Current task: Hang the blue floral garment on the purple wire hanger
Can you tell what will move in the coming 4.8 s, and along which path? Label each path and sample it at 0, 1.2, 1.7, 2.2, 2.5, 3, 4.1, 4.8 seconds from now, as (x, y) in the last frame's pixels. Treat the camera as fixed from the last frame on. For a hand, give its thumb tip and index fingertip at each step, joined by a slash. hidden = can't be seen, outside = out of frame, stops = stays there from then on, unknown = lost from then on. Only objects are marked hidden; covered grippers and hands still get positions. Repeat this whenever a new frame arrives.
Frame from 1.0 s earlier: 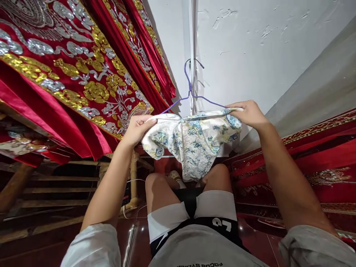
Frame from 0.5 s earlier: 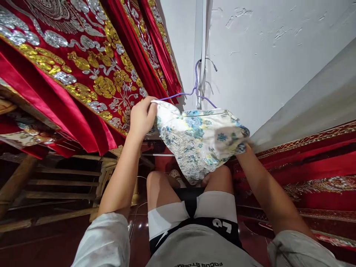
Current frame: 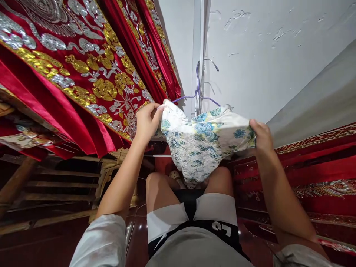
blue floral garment: (199, 142) (185, 148) (179, 146) (189, 144) (189, 143) (192, 141) (195, 142) (206, 138)
right hand: (258, 114)/(245, 125) (237, 178)/(216, 179) (221, 172)/(210, 178) (198, 161)/(199, 165) (198, 160)/(198, 163) (198, 166)/(200, 174) (200, 120)/(197, 126) (202, 157)/(199, 162)

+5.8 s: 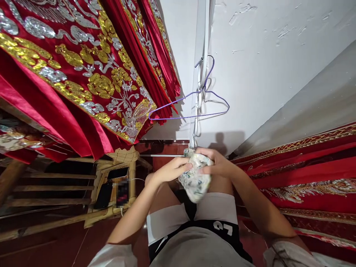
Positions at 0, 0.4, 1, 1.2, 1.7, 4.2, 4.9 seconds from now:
blue floral garment: (196, 177) (194, 158) (199, 154) (200, 151) (202, 149) hidden (186, 148)
purple wire hanger: (196, 102) (196, 102) (219, 105) (219, 104) (217, 104) hidden hidden
right hand: (200, 171)/(197, 164) (207, 122)/(204, 111) (228, 133)/(225, 133) (230, 133)/(230, 136) (228, 133)/(232, 137) (227, 193)/(203, 170) (210, 171)/(204, 172)

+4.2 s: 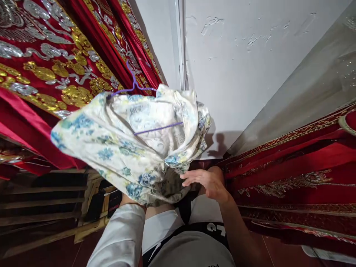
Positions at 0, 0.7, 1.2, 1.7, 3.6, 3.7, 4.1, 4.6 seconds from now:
blue floral garment: hidden (173, 152) (175, 148) (183, 136) (192, 143) (190, 151) (190, 178) (186, 167)
purple wire hanger: hidden hidden (182, 110) (171, 109) stops
right hand: (207, 195)/(186, 174) (197, 174)/(192, 175) (181, 172)/(182, 181) (184, 170)/(186, 179) (196, 168)/(197, 175) (194, 170)/(198, 179) (193, 152)/(185, 163) (197, 140)/(188, 126)

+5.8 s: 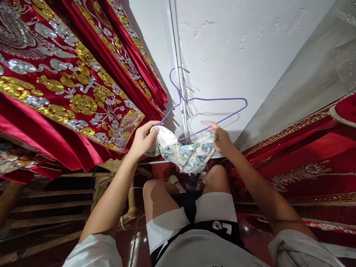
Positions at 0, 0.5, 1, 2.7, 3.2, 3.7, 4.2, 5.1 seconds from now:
blue floral garment: (186, 152) (187, 145) (188, 145) (186, 134) (178, 142) (170, 146) (183, 135) (177, 138)
purple wire hanger: (192, 113) (178, 104) (180, 105) (199, 92) (183, 106) (182, 105) (180, 108) (180, 108)
left hand: (160, 127)/(162, 124) (146, 117)/(142, 115) (151, 119)/(152, 123) (149, 143)/(169, 138) (165, 164)/(165, 155) (175, 168)/(176, 161) (182, 169)/(179, 163) (173, 126)/(174, 118)
right hand: (209, 140)/(202, 128) (225, 125)/(230, 130) (244, 112)/(227, 115) (238, 116)/(236, 124) (222, 131)/(226, 125) (183, 162)/(186, 174) (181, 169)/(184, 177) (179, 118)/(180, 126)

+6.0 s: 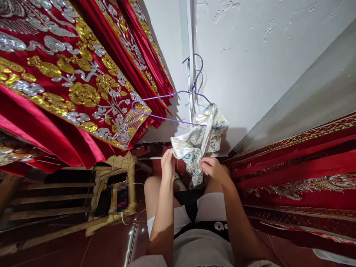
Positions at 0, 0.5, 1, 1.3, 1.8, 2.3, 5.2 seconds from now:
blue floral garment: (200, 142) (207, 178) (189, 154) (177, 159) (186, 147) (201, 140) (177, 140)
purple wire hanger: (184, 105) (184, 105) (184, 105) (184, 105) (211, 103) (204, 100) (191, 98)
left hand: (174, 149)/(176, 151) (210, 168)/(212, 170) (173, 162)/(169, 167) (160, 164)/(151, 177) (154, 129)/(154, 135) (166, 113)/(171, 114) (181, 173)/(181, 161)
right hand: (199, 164)/(202, 170) (206, 153)/(200, 167) (202, 124)/(198, 108) (196, 130)/(188, 124) (216, 137)/(212, 138) (235, 123)/(235, 106) (192, 156)/(195, 164)

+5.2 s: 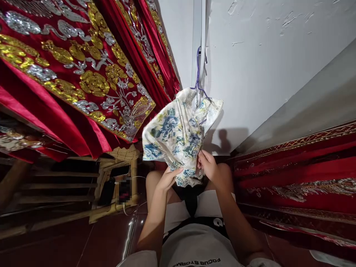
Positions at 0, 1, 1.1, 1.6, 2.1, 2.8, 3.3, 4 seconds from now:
blue floral garment: (181, 136) (199, 131) (198, 131) (197, 135) (192, 121) (211, 140) (193, 172) (195, 153)
purple wire hanger: (199, 93) (194, 99) stops
left hand: (184, 169)/(183, 157) (197, 157)/(198, 160) (195, 159)/(196, 163) (201, 111)/(203, 109) (136, 106)/(143, 109) (201, 145)/(202, 149) (199, 152)/(202, 152) (163, 157)/(157, 165)
right hand: (196, 152)/(198, 160) (200, 104)/(201, 111) (199, 96)/(201, 105) (201, 109)/(201, 119) (200, 139)/(204, 147) (211, 145)/(207, 152) (192, 156)/(194, 157) (206, 121)/(202, 104)

